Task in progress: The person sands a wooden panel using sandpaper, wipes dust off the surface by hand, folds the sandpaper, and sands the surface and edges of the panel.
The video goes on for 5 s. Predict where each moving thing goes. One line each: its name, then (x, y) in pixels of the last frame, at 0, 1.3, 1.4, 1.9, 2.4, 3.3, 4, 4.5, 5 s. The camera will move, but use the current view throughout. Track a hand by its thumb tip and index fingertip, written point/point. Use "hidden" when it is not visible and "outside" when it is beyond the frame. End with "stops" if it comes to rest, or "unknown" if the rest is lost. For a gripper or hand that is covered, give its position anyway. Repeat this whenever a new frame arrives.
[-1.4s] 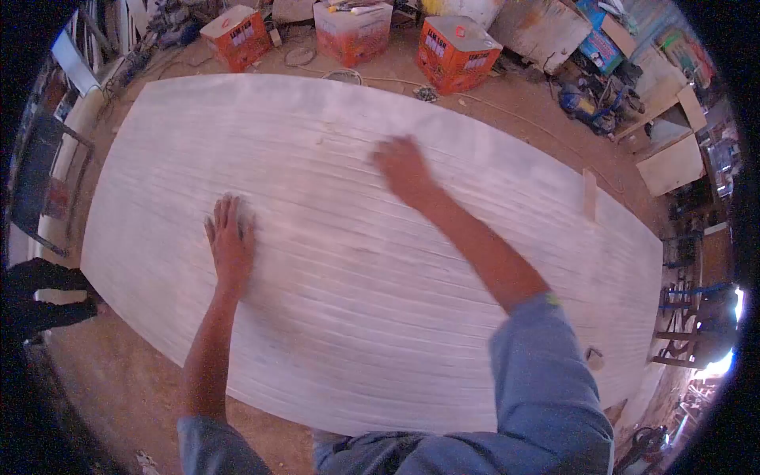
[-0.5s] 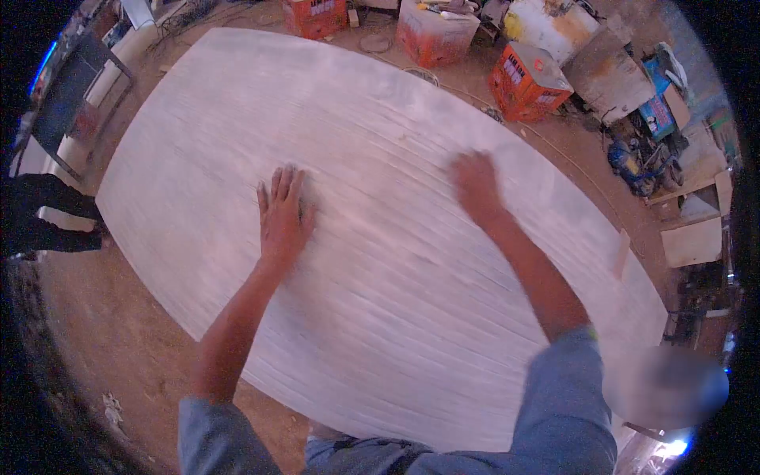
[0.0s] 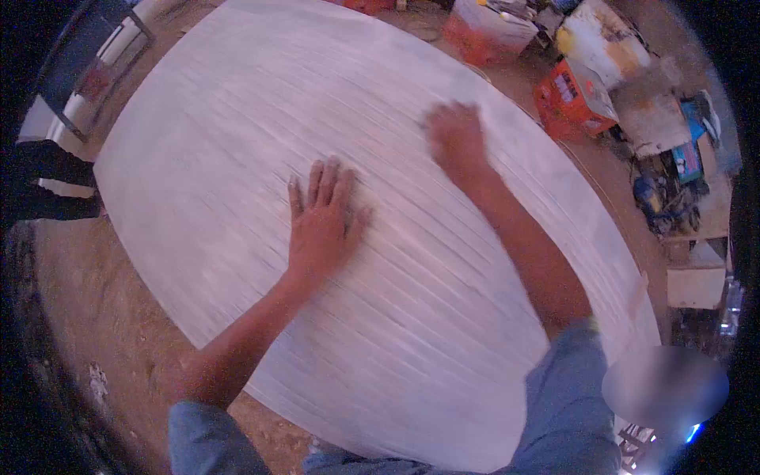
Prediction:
folded gray sandpaper: (439, 125) (623, 321) (621, 318) (593, 271) (524, 182) (406, 85) (542, 209) (442, 107) (627, 326)
right hand: (436, 134)/(430, 124) (620, 323)/(620, 317) (619, 320)/(619, 315) (590, 278)/(587, 266) (518, 192)/(513, 180) (400, 92)/(397, 85) (535, 212)/(535, 204) (438, 124)/(432, 117) (622, 328)/(623, 323)

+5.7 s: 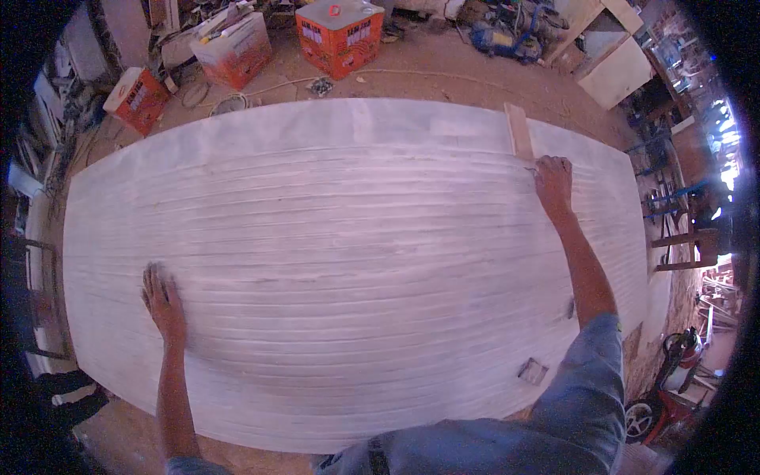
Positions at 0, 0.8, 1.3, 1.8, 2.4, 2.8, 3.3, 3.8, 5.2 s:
folded gray sandpaper: (540, 170) (485, 156) (281, 150) (413, 157) (465, 160) (207, 166) (402, 153) (163, 174) (495, 154)
right hand: (533, 176)/(530, 166) (480, 164)/(476, 157) (290, 166)/(282, 160) (415, 168)/(406, 160) (468, 166)/(459, 157) (208, 176)/(204, 172) (394, 160)/(395, 155) (166, 180)/(165, 178) (485, 160)/(485, 154)

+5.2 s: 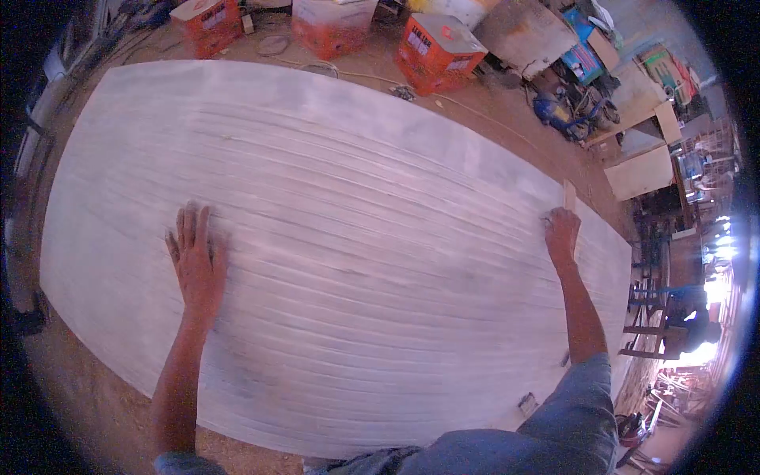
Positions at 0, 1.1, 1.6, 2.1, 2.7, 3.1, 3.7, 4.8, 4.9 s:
folded gray sandpaper: (551, 221) (326, 114) (522, 201) (278, 107) (242, 101) (346, 120) (526, 364) (479, 457) (483, 448)
right hand: (542, 223)/(543, 218) (325, 126)/(319, 119) (514, 201)/(516, 195) (275, 113)/(274, 107) (240, 106)/(235, 100) (345, 133)/(339, 125) (534, 359)/(529, 350) (490, 451)/(487, 446) (501, 448)/(502, 441)

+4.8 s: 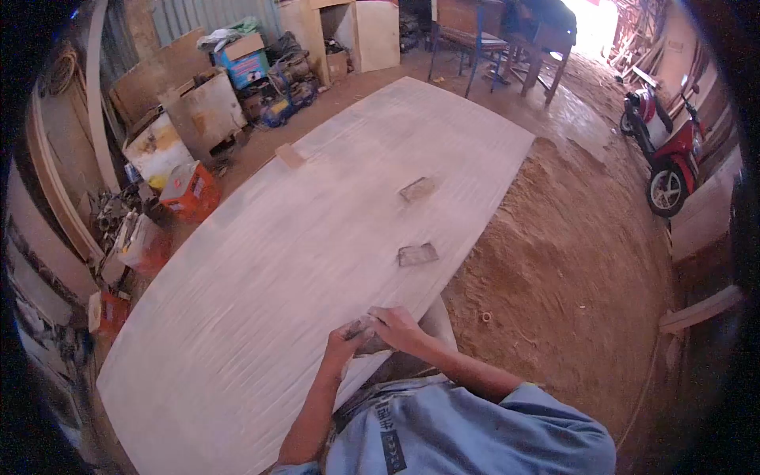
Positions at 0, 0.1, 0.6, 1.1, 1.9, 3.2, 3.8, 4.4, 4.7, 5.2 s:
folded gray sandpaper: (367, 334) (367, 325) (351, 304) (345, 305) (340, 312) (403, 284) (458, 248) (455, 254) (484, 211) (488, 208)
worn gray sandpaper piece: (417, 254) (417, 254) (431, 194) (337, 235) (312, 270) stops
dusty beige sandpaper piece: (417, 190) (417, 190) (417, 190) (332, 255) (322, 285) stops
small thin pale strip: hidden hidden hidden hidden hidden (455, 318) (541, 257) (533, 244) (522, 241) (539, 227)
left hand: (369, 330)/(370, 323) (364, 322)/(368, 319) (336, 304)/(338, 300) (335, 305)/(333, 301) (334, 310)/(337, 305) (409, 281)/(407, 277) (456, 254)/(460, 243) (457, 254)/(459, 244) (487, 215)/(483, 209) (490, 212)/(490, 206)
right hand: (370, 321)/(373, 319) (380, 309)/(380, 303) (421, 201)/(426, 188) (337, 237)/(343, 233) (352, 306)/(350, 295) (463, 344)/(461, 321) (549, 268)/(541, 257) (541, 249)/(534, 245) (528, 245)/(521, 243) (542, 227)/(536, 228)

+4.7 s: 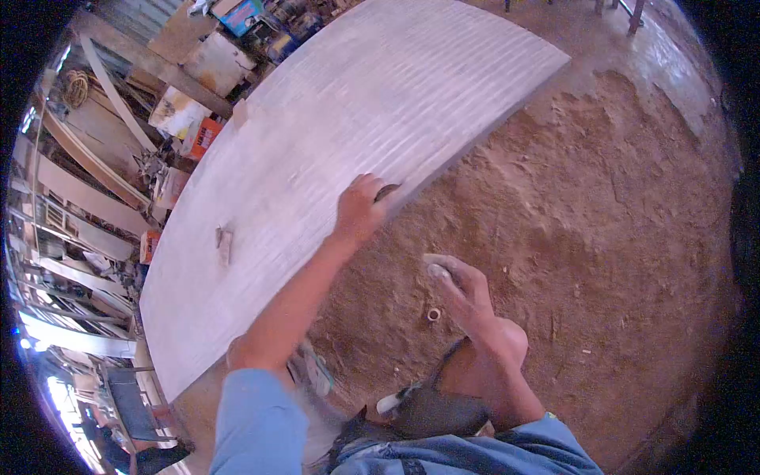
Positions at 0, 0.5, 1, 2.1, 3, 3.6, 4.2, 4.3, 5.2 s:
folded gray sandpaper: (385, 191) (392, 187) (502, 93) (449, 135) (518, 80) (528, 71) (533, 68) (560, 50) (528, 73)
small thin pale strip: (430, 261) (507, 234) (549, 243) (600, 124) (629, 138) (625, 134) (626, 139) (626, 144) (619, 145)
left hand: (388, 199)/(385, 186) (394, 194)/(398, 182) (500, 98)/(499, 94) (447, 136)/(448, 130) (523, 85)/(517, 80) (534, 76)/(531, 71) (543, 73)/(536, 69) (563, 56)/(556, 53) (534, 76)/(530, 72)
right hand: (437, 273)/(431, 264) (510, 238)/(504, 233) (554, 247)/(552, 239) (606, 134)/(602, 124) (631, 139)/(628, 137) (628, 138)/(626, 136) (628, 142)/(626, 140) (627, 145)/(625, 143) (620, 146)/(617, 145)

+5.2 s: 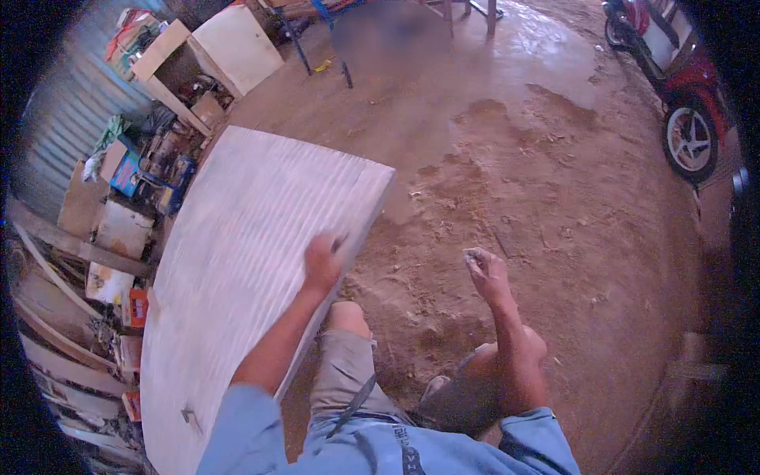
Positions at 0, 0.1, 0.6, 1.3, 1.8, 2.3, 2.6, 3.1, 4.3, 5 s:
folded gray sandpaper: (338, 242) (374, 177) (382, 160) (374, 161) (299, 317) (238, 425) (247, 427) (267, 375) (295, 322) (354, 207)
small thin pale strip: (469, 255) (479, 259) (474, 267) (486, 272) (481, 260) (446, 250) (452, 257) (441, 263) (450, 254) (464, 261)
left hand: (345, 243)/(342, 238) (382, 181)/(375, 175) (389, 166)/(383, 159) (383, 170)/(378, 164) (305, 324)/(297, 315) (245, 426)/(241, 422) (252, 429)/(248, 424) (272, 377)/(273, 370) (305, 325)/(300, 316) (363, 209)/(359, 203)
right hand: (469, 259)/(468, 254) (479, 263)/(479, 257) (474, 272)/(472, 264) (486, 278)/(486, 270) (475, 261)/(473, 256) (437, 257)/(439, 251) (445, 257)/(448, 251) (439, 269)/(442, 258) (457, 263)/(452, 252) (466, 274)/(462, 260)

